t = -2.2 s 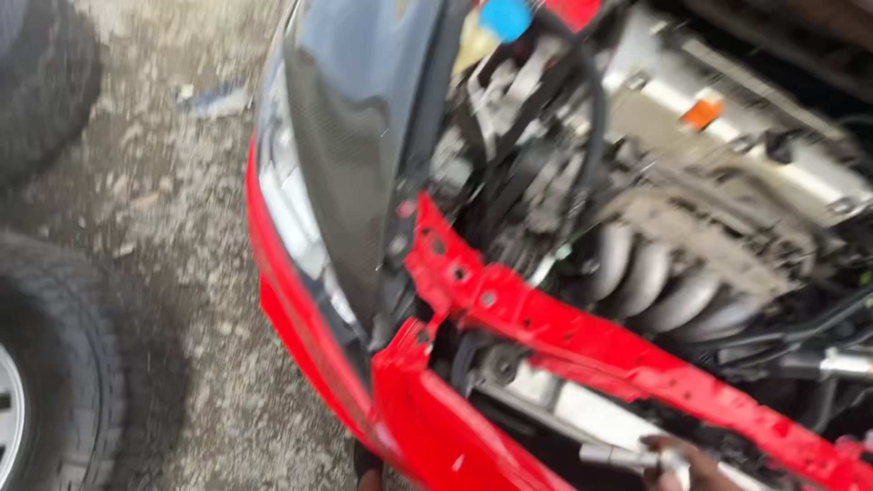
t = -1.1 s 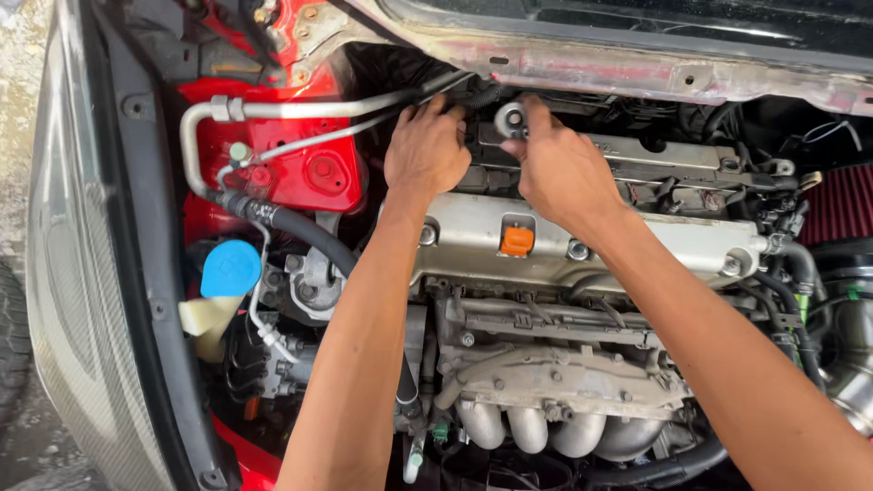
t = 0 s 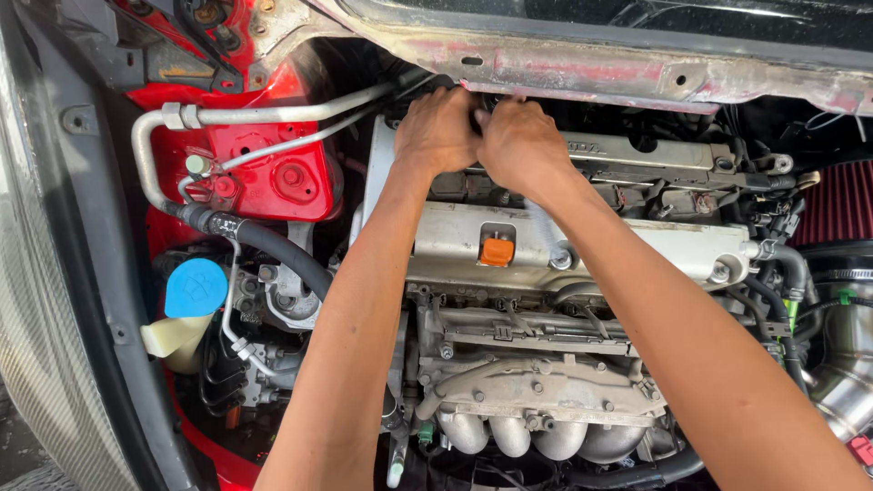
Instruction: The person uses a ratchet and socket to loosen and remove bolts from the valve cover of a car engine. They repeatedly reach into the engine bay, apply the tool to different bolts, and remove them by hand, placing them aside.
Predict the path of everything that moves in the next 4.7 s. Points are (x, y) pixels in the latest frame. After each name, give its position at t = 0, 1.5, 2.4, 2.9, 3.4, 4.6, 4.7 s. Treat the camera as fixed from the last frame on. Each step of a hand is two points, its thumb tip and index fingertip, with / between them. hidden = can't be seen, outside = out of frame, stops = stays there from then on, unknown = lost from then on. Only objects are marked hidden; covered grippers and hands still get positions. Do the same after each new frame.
chrome ratchet with socket: hidden (518, 126) (586, 130) (584, 133) (576, 171) hidden hidden
left hand: (482, 128)/(473, 114) (488, 137)/(494, 118) (505, 147)/(482, 132) (495, 146)/(479, 134) (481, 151)/(471, 144) (463, 146)/(458, 125) (476, 150)/(449, 124)
right hand: (473, 111)/(504, 116) (490, 123)/(511, 125) (507, 132)/(520, 111) (508, 133)/(517, 107) (498, 154)/(506, 143) (482, 142)/(498, 147) (492, 152)/(491, 147)

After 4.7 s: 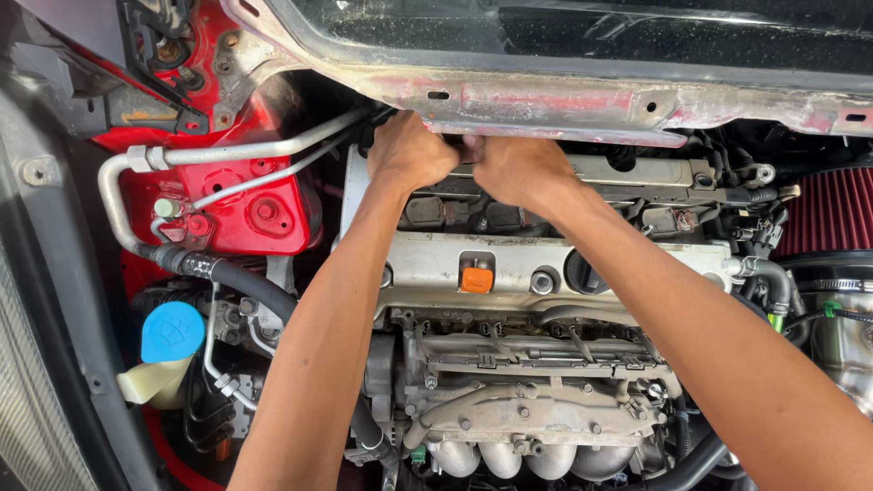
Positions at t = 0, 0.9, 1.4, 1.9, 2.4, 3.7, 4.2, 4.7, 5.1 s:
chrome ratchet with socket: hidden (504, 219) (517, 217) (526, 217) hidden (543, 220) (567, 228) (557, 273) (542, 267)
left hand: (465, 157)/(437, 131) (460, 149)/(448, 137) (463, 149)/(452, 126) (469, 147)/(465, 139) (468, 160)/(468, 144) (465, 158)/(456, 142) (460, 148)/(478, 142) (461, 142)/(464, 107) (460, 122)/(469, 74)
right hand: (480, 159)/(480, 153) (462, 136)/(485, 163) (469, 133)/(482, 146) (469, 133)/(495, 169) (474, 143)/(497, 135) (470, 127)/(488, 121) (545, 118)/(540, 138) (535, 195)/(554, 195) (518, 191)/(531, 206)

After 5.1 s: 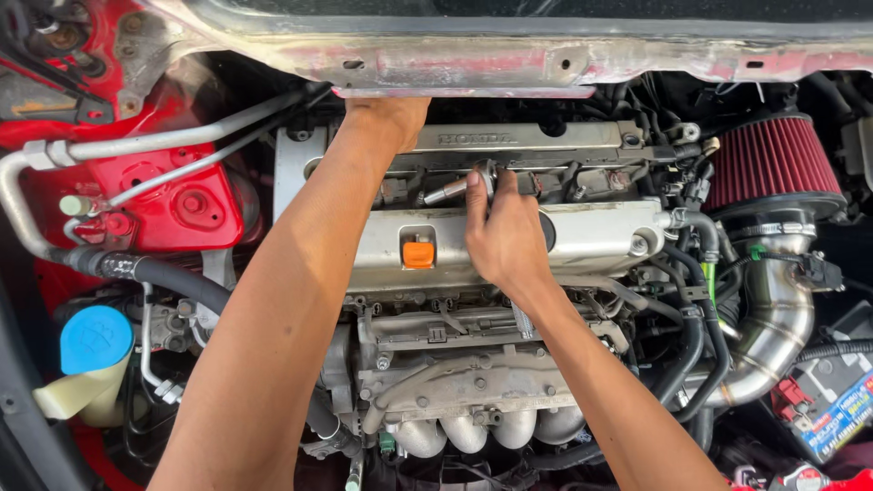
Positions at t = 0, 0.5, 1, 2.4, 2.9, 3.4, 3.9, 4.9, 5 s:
chrome ratchet with socket: (505, 248) (487, 248) (472, 243) (474, 238) (489, 236) (483, 235) (484, 235) (507, 217) (514, 211)
small metal valve cover bolt: hidden hidden hidden hidden hidden hidden hidden (348, 137) (325, 142)
left hand: (415, 111)/(419, 63) (391, 112)/(405, 60) (371, 123)/(376, 81) (372, 114)/(382, 69) (394, 120)/(398, 75) (384, 118)/(381, 89) (382, 121)/(382, 72) (330, 136)/(337, 128) (301, 155)/(311, 131)
right hand: (474, 174)/(489, 189) (455, 170)/(477, 183) (439, 166)/(469, 175) (444, 160)/(469, 173) (457, 161)/(482, 178) (453, 160)/(476, 181) (452, 158)/(477, 180) (472, 131)/(496, 155) (466, 140)/(496, 156)

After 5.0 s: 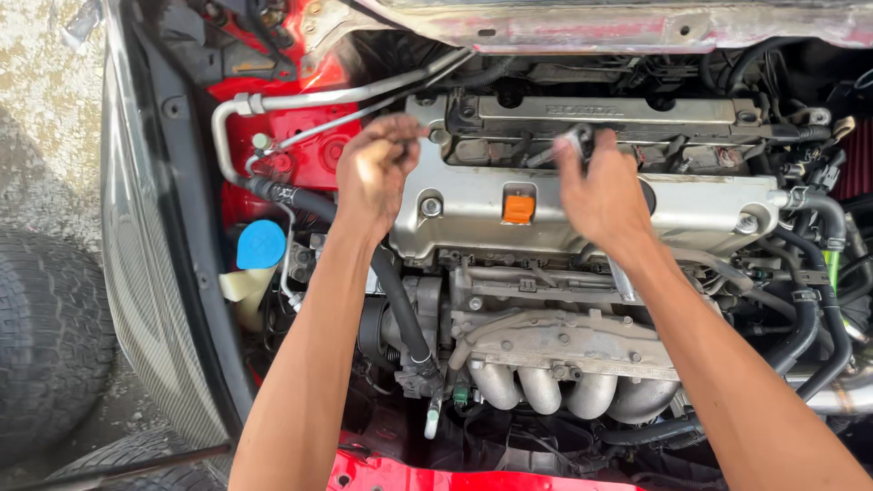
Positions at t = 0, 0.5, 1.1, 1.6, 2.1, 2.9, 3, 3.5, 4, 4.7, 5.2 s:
chrome ratchet with socket: (600, 211) (520, 176) (525, 161) (539, 203) (560, 198) (582, 191) (565, 172) (581, 188) (556, 164) (603, 130) (602, 125)
small metal valve cover bolt: (431, 206) (431, 206) hidden hidden (451, 201) (450, 201) (449, 201) (446, 204) (447, 202) (458, 194) (447, 202)
left hand: (402, 143)/(414, 122) (473, 181)/(477, 147) (473, 150)/(482, 137) (487, 146)/(489, 129) (496, 158)/(495, 135) (508, 146)/(505, 128) (507, 145)/(499, 129) (497, 159)/(498, 133) (491, 150)/(493, 129) (507, 144)/(504, 136) (510, 144)/(497, 130)
right hand: (558, 136)/(586, 156) (463, 158)/(508, 146) (464, 145)/(510, 132) (490, 149)/(516, 155) (496, 156)/(526, 151) (499, 147)/(512, 124) (499, 151)/(516, 119) (496, 149)/(505, 113) (493, 150)/(498, 110) (499, 148)/(519, 126) (494, 147)/(486, 115)

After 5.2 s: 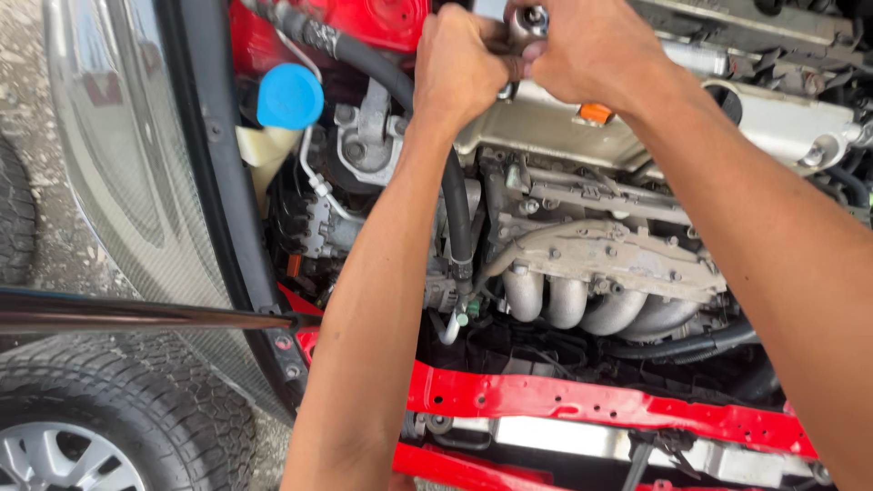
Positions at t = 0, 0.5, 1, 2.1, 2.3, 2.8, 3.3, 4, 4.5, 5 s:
chrome ratchet with socket: (634, 48) (599, 55) (600, 55) (563, 116) (579, 64) (587, 58) (598, 42) (577, 107) (553, 106) (735, 125)
small metal valve cover bolt: (506, 90) (507, 92) (509, 92) (520, 89) (516, 89) (526, 88) (532, 87) (530, 87) (528, 87) (503, 79)
left hand: (530, 55)/(516, 37) (523, 59)/(519, 38) (527, 61)/(531, 39) (527, 58)/(528, 36) (542, 60)/(532, 37) (541, 62)/(540, 41) (547, 57)/(544, 38) (547, 58)/(546, 34) (546, 65)/(532, 36) (508, 81)/(508, 69)
right hand: (514, 55)/(510, 14) (515, 67)/(526, 30) (527, 63)/(528, 30) (542, 62)/(558, 76) (543, 71)/(546, 38) (566, 70)/(549, 31) (567, 61)/(557, 32) (568, 65)/(563, 63) (549, 62)/(562, 56) (652, 35)/(687, 27)

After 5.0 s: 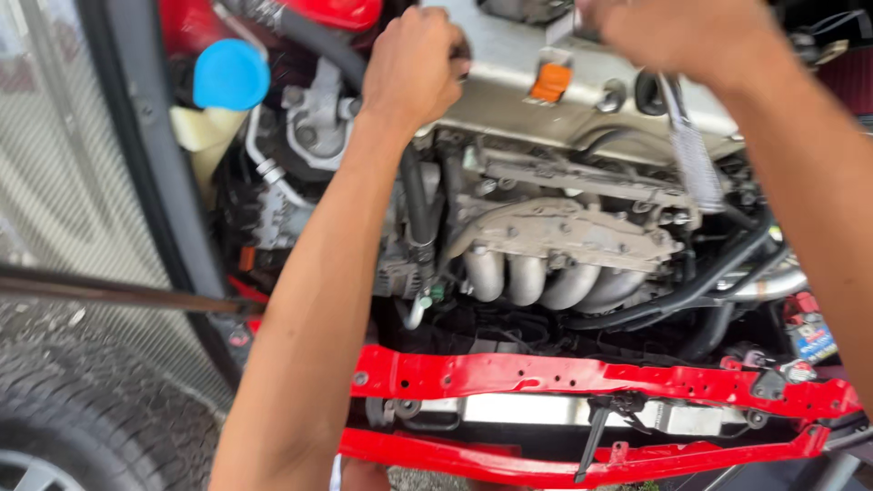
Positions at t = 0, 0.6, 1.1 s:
chrome ratchet with socket: (675, 109) (647, 127) (610, 126)
small metal valve cover bolt: (458, 65) (418, 60) (422, 69)
left hand: (463, 68)/(462, 55) (422, 58)/(419, 50) (420, 61)/(411, 51)
right hand: (598, 22)/(630, 15) (587, 53)/(623, 68) (611, 63)/(608, 92)

